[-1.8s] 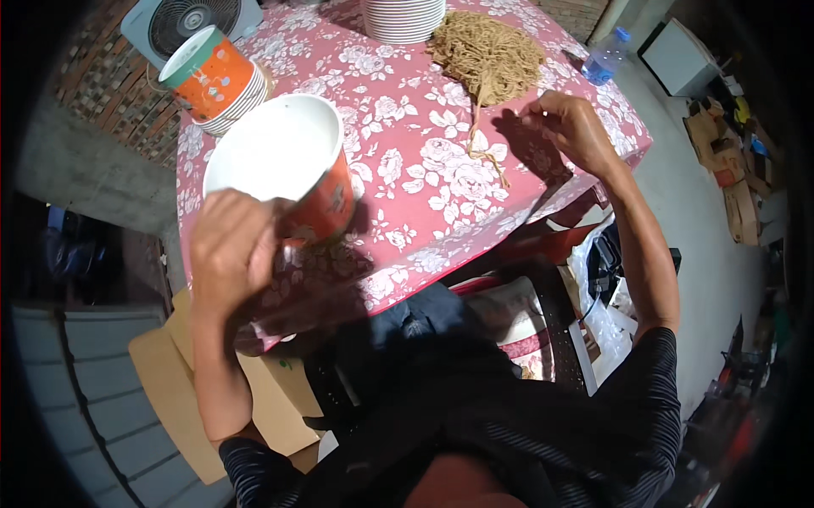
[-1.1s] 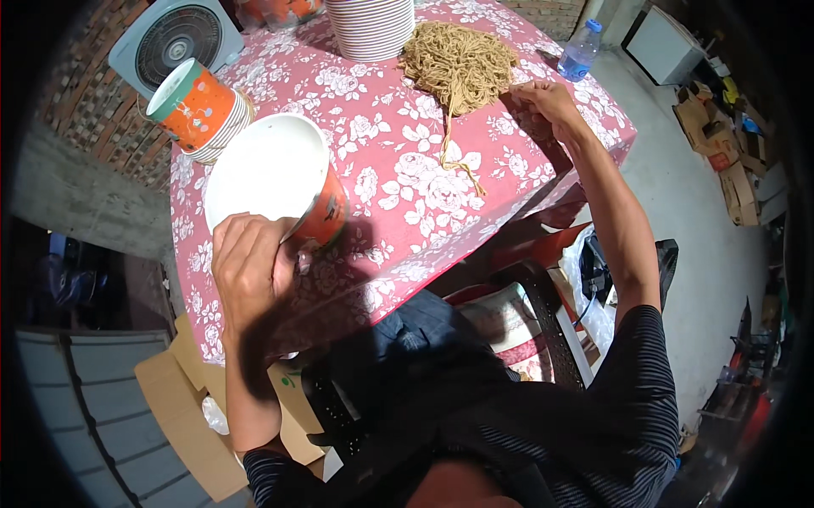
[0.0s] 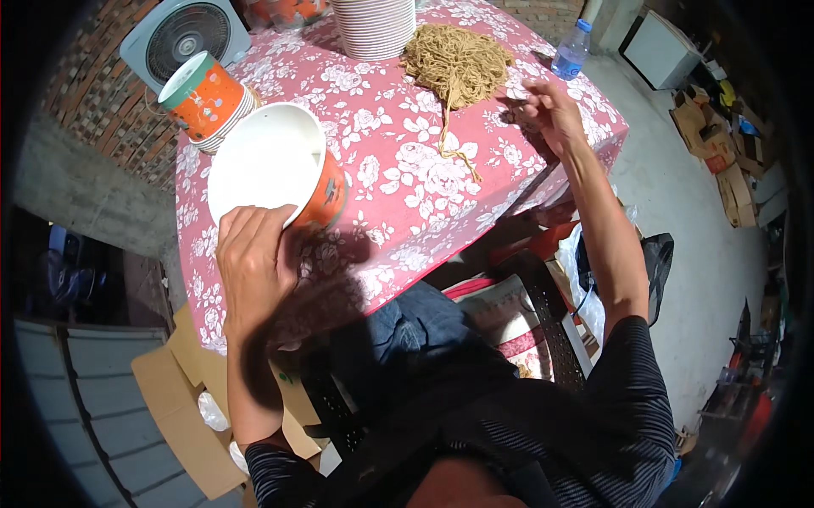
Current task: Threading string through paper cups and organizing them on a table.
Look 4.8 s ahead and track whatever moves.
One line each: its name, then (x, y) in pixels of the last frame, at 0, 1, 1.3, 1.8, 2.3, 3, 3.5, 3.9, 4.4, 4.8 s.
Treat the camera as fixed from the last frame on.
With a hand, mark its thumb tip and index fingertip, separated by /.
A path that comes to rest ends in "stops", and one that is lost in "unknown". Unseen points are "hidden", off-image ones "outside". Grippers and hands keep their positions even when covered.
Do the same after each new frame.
orange printed paper cup: (276, 169) (356, 383) (364, 386) (405, 399) (405, 395) (401, 388) (396, 405) (401, 396) stops
piece of tan twine: hidden (445, 423) (443, 362) (434, 349) (470, 389) (435, 388) (434, 398) (436, 401) (440, 401) (443, 400)
left hand: (284, 230)/(289, 211) (369, 410)/(358, 402) (392, 425)/(386, 423) (403, 393)/(396, 374) (397, 395)/(393, 383) (411, 399)/(397, 388) (410, 410)/(412, 395) (429, 405)/(424, 394) (423, 402)/(418, 399) (427, 403)/(426, 399)
right hand: (537, 85)/(528, 89) (426, 379)/(429, 381) (451, 367)/(440, 355) (436, 346)/(431, 342) (433, 320)/(427, 316) (454, 392)/(455, 392) (458, 399)/(456, 401) (454, 406)/(455, 404) (460, 400)/(459, 399) (460, 400)/(459, 399)

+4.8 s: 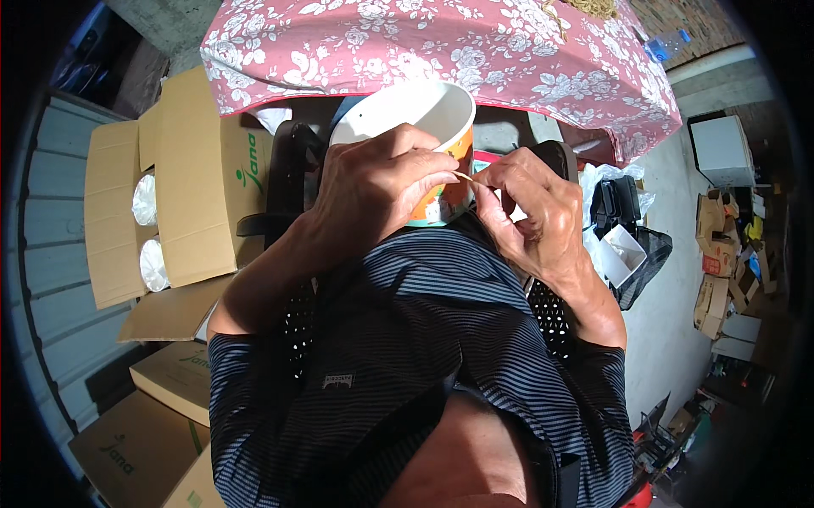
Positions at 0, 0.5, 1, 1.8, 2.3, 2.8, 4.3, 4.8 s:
piece of tan twine: (466, 177) (464, 176) (464, 180) (462, 175) (472, 154) (469, 156) (466, 170) (463, 176)
left hand: (438, 180)/(447, 163) (446, 180)/(455, 156) (438, 181)/(451, 170) (444, 181)/(449, 169) (443, 175)/(443, 122) (440, 179)/(444, 124) (449, 160)/(451, 156) (437, 161)/(437, 162)
right hand: (487, 186)/(488, 181) (482, 190)/(486, 184) (468, 194)/(472, 169) (468, 184)/(461, 167) (486, 163)/(495, 160) (482, 166)/(490, 160) (477, 172)/(479, 162) (474, 184)/(466, 136)

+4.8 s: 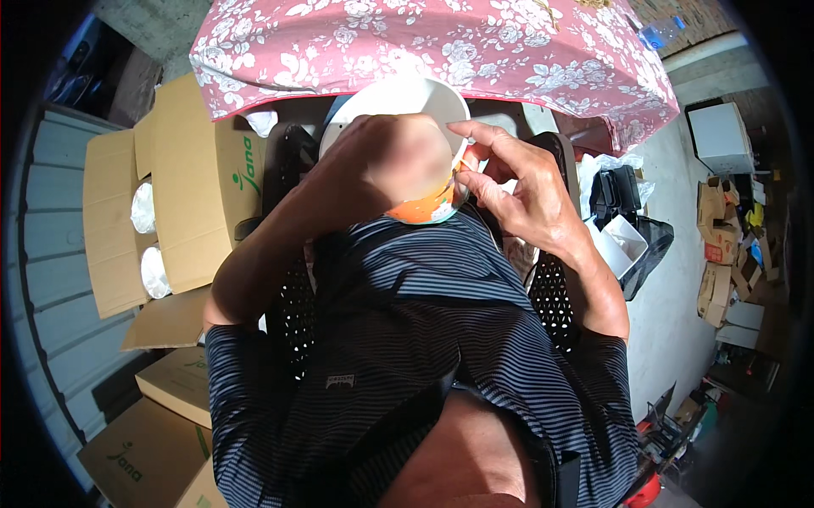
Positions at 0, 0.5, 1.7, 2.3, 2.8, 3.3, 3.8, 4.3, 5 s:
orange printed paper cup: (406, 147) (419, 153) (444, 148) (454, 147) (450, 148) (447, 144) (446, 143) (442, 142) (437, 141)
piece of tan twine: (457, 171) (474, 128) (540, 163) (546, 151) (538, 152) (523, 188) (531, 179) (511, 181) (510, 180)
left hand: (429, 157)/(429, 158) (444, 107)/(454, 112) (519, 165)/(513, 172) (514, 178)/(493, 192) (513, 173)/(499, 184) (509, 188)/(523, 172) (516, 185)/(518, 176) (505, 171)/(508, 166) (502, 169)/(499, 162)
right hand: (467, 179)/(458, 131) (469, 143)/(455, 163) (563, 183)/(561, 163) (557, 178)/(545, 167) (531, 187)/(534, 183) (525, 201)/(527, 205) (546, 173)/(532, 176) (518, 179)/(512, 177) (520, 186)/(516, 186)

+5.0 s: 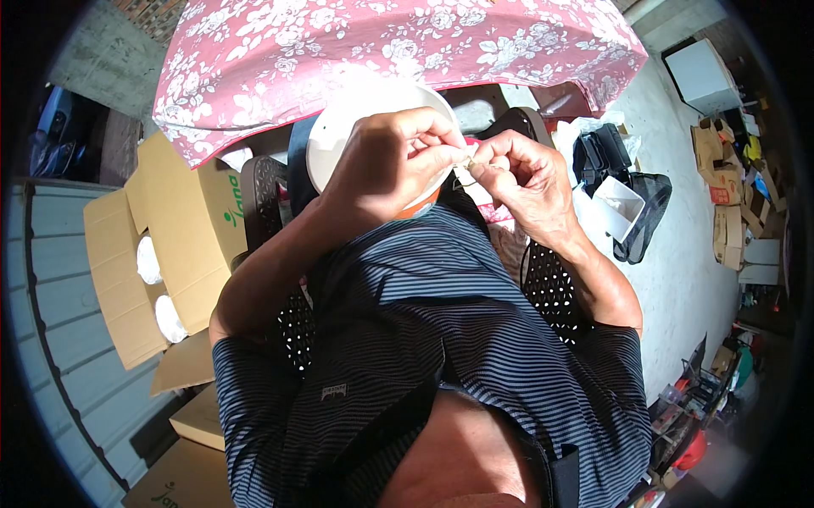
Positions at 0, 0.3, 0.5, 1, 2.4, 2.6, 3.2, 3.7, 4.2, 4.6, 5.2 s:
orange printed paper cup: (383, 146) (379, 142) (388, 142) (389, 146) (386, 138) (397, 137) (418, 155) (358, 210) (348, 182) (340, 183) (330, 187)
piece of tan twine: (466, 168) (468, 168) (472, 171) (472, 168) (480, 196) (473, 199) (531, 176) (381, 151) (363, 141) (419, 96) (363, 128)
left hand: (454, 158)/(450, 152) (455, 155)/(457, 150) (455, 163)/(456, 165) (452, 161)/(456, 163) (460, 195)/(463, 177) (456, 196)/(454, 184) (431, 178)/(445, 170) (278, 172)/(293, 137) (357, 153)/(348, 129) (361, 193)/(369, 165) (364, 176)/(356, 173)
right hand: (477, 171)/(474, 172) (482, 170)/(477, 169) (484, 168)/(478, 164) (466, 182)/(477, 160) (481, 175)/(488, 199) (482, 181)/(482, 200) (609, 162)/(589, 171) (451, 169)/(435, 152) (384, 123)/(380, 135) (490, 48)/(452, 50) (395, 76)/(359, 92)

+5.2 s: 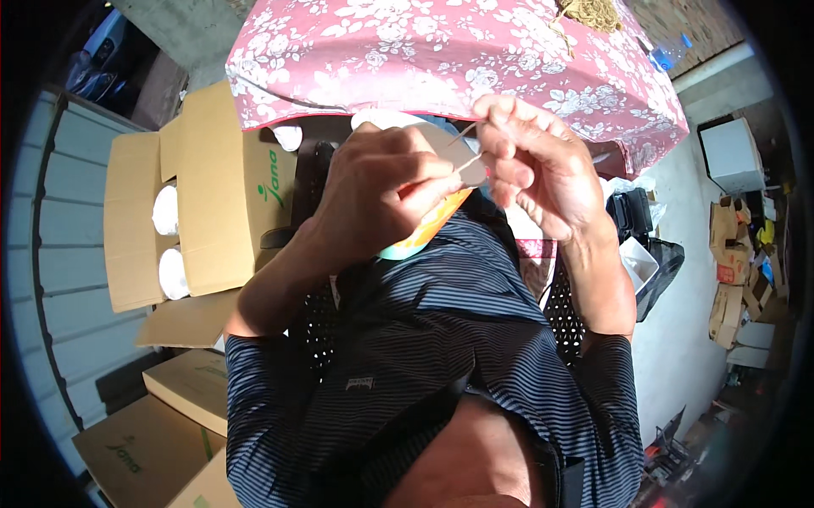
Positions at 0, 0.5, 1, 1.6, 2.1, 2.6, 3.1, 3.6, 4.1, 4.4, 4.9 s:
orange printed paper cup: (413, 185) (417, 188) (411, 189) (409, 184) (414, 189) (406, 188) (408, 191) (407, 191) (405, 194) (402, 194) (402, 200)
piece of tan twine: (466, 142) (464, 180) (464, 170) (503, 143) (489, 145) (469, 153) (470, 150) (451, 138) (447, 141) (440, 144) (436, 176)
left hand: (448, 185)/(443, 180) (448, 175)/(447, 170) (439, 177)/(437, 172) (412, 175)/(408, 165) (385, 156)/(395, 148) (398, 185)/(390, 177) (407, 191)/(398, 183) (406, 194)/(403, 170) (417, 190)/(432, 182) (415, 205)/(418, 195) (423, 151)/(428, 156)
right hand: (511, 108)/(475, 111) (474, 179)/(458, 123) (483, 170)/(479, 175) (556, 122)/(550, 122) (496, 177)/(495, 174) (470, 198)/(474, 191) (460, 202)/(462, 193) (457, 205)/(459, 199) (455, 215)/(457, 206) (453, 215)/(452, 200) (444, 203)/(436, 182)

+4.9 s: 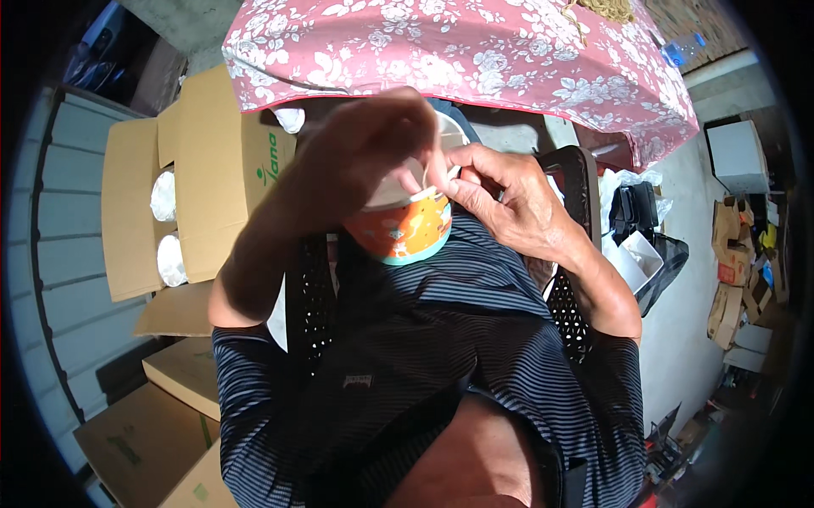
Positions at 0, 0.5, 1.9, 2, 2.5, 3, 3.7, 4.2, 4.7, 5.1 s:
piece of tan twine: (439, 163) (477, 181) (469, 166) (462, 157) (456, 197) (457, 191) (453, 173) stops
left hand: (425, 136)/(430, 141) (472, 175)/(457, 177) (451, 169)/(446, 158) (444, 177)/(437, 169) (442, 205)/(448, 176) (451, 193)/(445, 175) (441, 179)/(437, 167) (436, 172)/(442, 165) (429, 175)/(430, 157) (428, 170)/(428, 161)
right hand: (446, 191)/(439, 168) (514, 186)/(508, 186) (472, 184)/(482, 176) (466, 194)/(480, 192) (463, 215)/(469, 218) (480, 192)/(466, 199) (455, 188)/(456, 193) (447, 195)/(441, 188) (451, 188)/(446, 190) (455, 191)/(455, 186)

